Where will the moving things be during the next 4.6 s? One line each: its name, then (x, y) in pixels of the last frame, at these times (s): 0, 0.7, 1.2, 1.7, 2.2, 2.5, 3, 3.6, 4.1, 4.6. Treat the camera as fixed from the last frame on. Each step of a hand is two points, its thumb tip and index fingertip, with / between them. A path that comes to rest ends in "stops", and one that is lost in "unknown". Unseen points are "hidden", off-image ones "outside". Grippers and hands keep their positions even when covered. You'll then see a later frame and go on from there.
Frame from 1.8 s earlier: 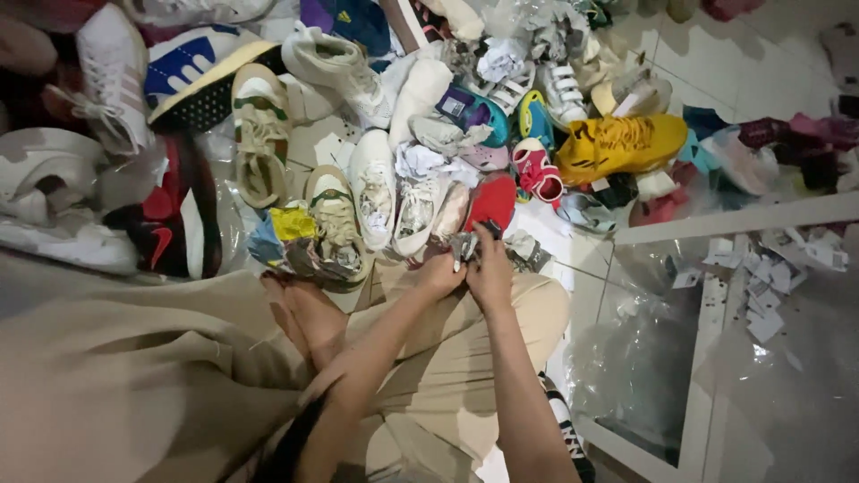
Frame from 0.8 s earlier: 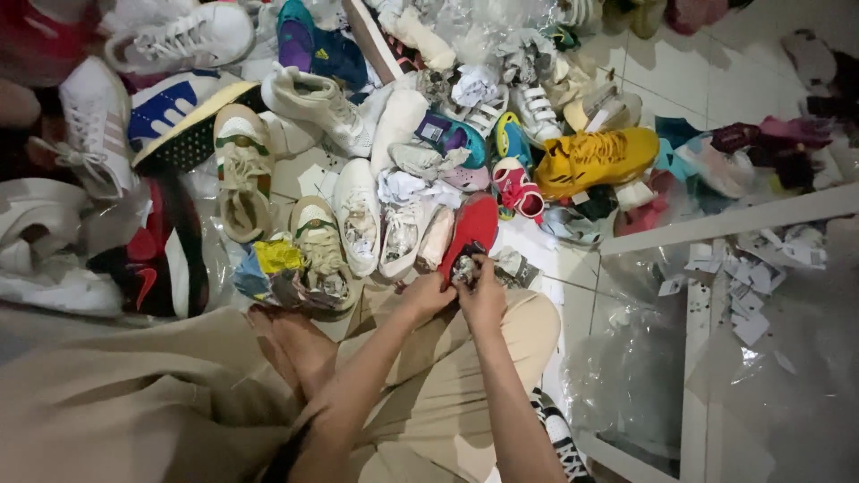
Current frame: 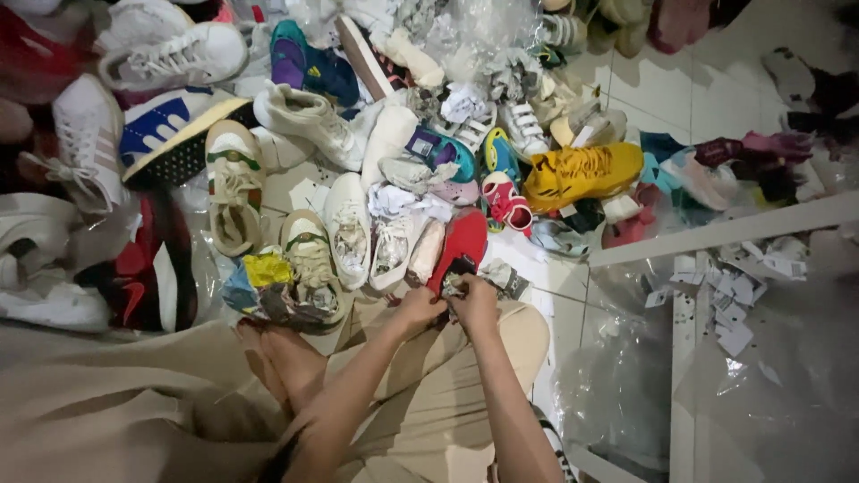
crumpled newspaper wad: (454, 284) (455, 274) (454, 284) (457, 287) hidden hidden hidden (470, 277) stops
left hand: (445, 301)/(435, 312) (444, 299)/(432, 307) (444, 305)/(437, 314) (442, 304)/(440, 309) (467, 269)/(476, 258) (458, 267)/(466, 268) (456, 276)/(465, 272) (457, 270)/(465, 269) (457, 273)/(468, 268) (456, 278)/(466, 276)
right hand: (452, 296)/(457, 282) (453, 280)/(453, 274) (451, 295)/(454, 277) (453, 318)/(447, 292) (462, 311)/(464, 310) (455, 301)/(484, 264) (466, 275)/(473, 267) (469, 282)/(474, 262) (460, 282)/(473, 262) (466, 272)/(475, 276)

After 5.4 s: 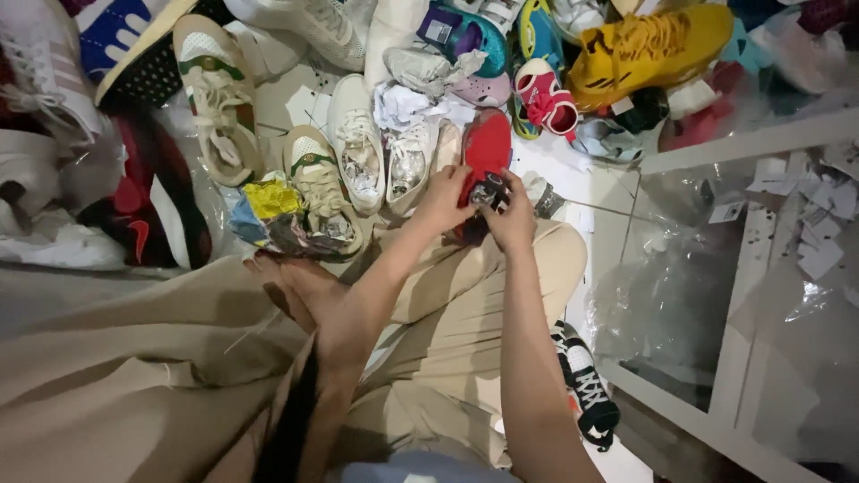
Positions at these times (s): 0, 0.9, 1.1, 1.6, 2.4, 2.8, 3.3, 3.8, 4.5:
gray printed paper scrap: (542, 195) (542, 195) (537, 192) (525, 188) (534, 198) (497, 212) (477, 212) (472, 223) (481, 214)
left hand: (475, 206)/(471, 171) (468, 218)/(464, 224) (474, 214)/(454, 212) (480, 240)/(462, 244) (477, 224)/(477, 244) (463, 230)/(464, 245) (465, 237)/(463, 246) (462, 228)/(461, 241) (462, 228)/(462, 233)
right hand: (483, 208)/(503, 169) (496, 182)/(504, 175) (499, 197)/(507, 171) (511, 201)/(541, 174) (541, 191)/(566, 188) (500, 205)/(516, 196) (479, 220)/(483, 213) (468, 229)/(471, 219) (463, 230)/(464, 221)

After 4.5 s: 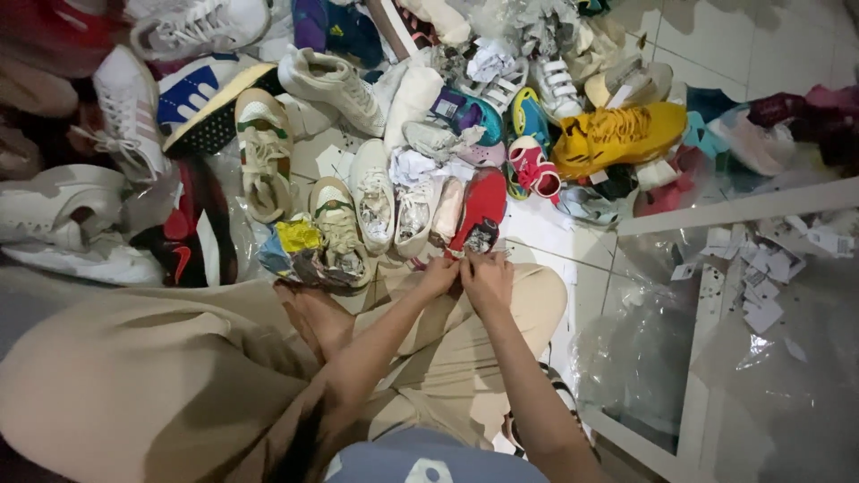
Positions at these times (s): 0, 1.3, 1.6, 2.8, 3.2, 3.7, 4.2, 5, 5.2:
gray printed paper scrap: (478, 241) (485, 233) (486, 232) (481, 237) (483, 237) (485, 234) (485, 234) (486, 231) (487, 227)
right hand: (462, 258)/(463, 251) (468, 255)/(474, 243) (468, 261)/(469, 246) (474, 266)/(472, 257) (476, 267)/(468, 249) (477, 259)/(471, 254) (475, 254)/(481, 248) (479, 243)/(514, 208) (477, 239)/(496, 200)

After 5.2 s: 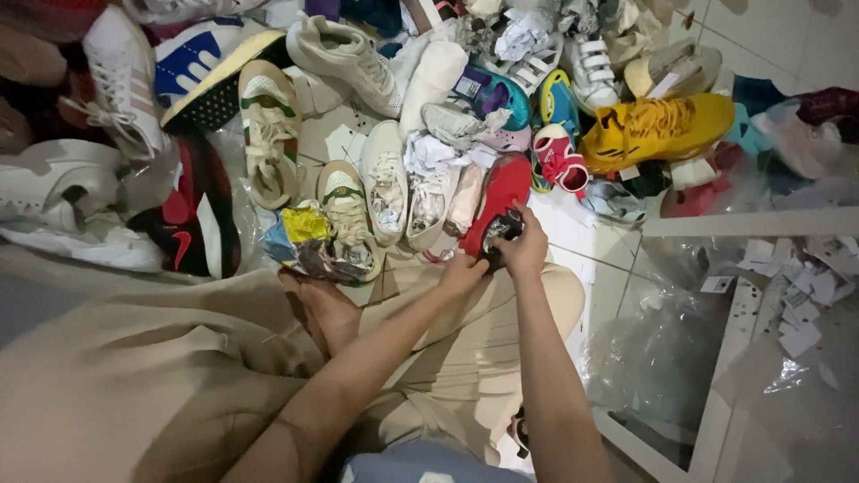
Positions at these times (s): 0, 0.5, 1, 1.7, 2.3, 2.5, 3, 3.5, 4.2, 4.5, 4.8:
red shoe: (499, 205) (502, 203) (508, 202) (509, 194) (503, 198) (500, 196) (487, 197) (458, 191) (461, 184) (478, 191) (478, 191)
crumpled white paper: (443, 154) (443, 154) (443, 154) (443, 154) (443, 154) (443, 154) (443, 154) (443, 154) (439, 147) (530, 141) (541, 178)
left hand: (486, 263)/(481, 275) (487, 262)/(480, 275) (489, 255)/(483, 269) (484, 261)/(482, 273) (488, 254)/(485, 265) (488, 254)/(486, 266) (492, 275)/(488, 276) (479, 269)/(474, 280) (484, 275)/(485, 264) (473, 256)/(474, 260) (486, 206)/(468, 186)
right hand: (490, 241)/(514, 201) (496, 229)/(514, 207) (499, 238)/(523, 197) (494, 234)/(520, 198) (492, 229)/(522, 193) (498, 227)/(537, 192) (448, 197)/(454, 171) (470, 141)/(480, 104) (426, 165)/(442, 143) (522, 154)/(552, 142) (555, 179)/(561, 176)

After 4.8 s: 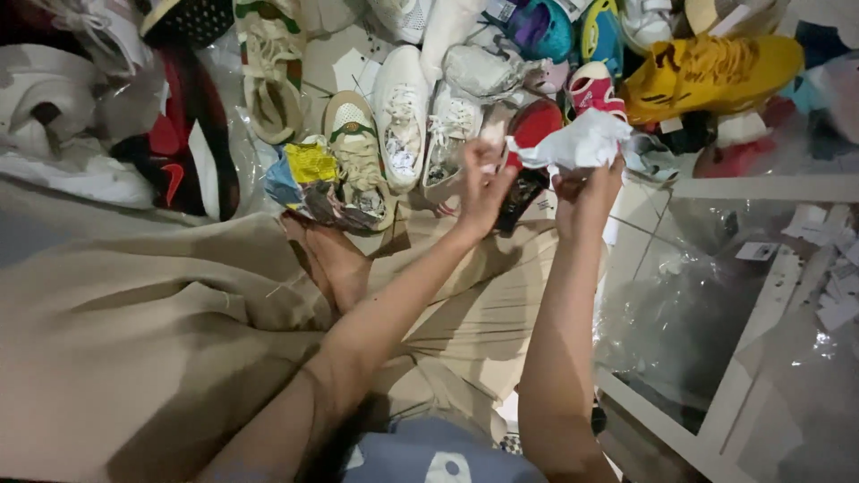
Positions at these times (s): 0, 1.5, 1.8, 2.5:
crumpled white paper: (574, 142) (507, 159) (511, 167) (514, 163)
left hand: (514, 173)/(493, 147) (489, 128)/(489, 145) (514, 138)/(490, 142) (533, 146)/(514, 157)
right hand: (596, 145)/(600, 142) (509, 181)/(516, 170) (518, 183)/(531, 174) (510, 186)/(518, 170)

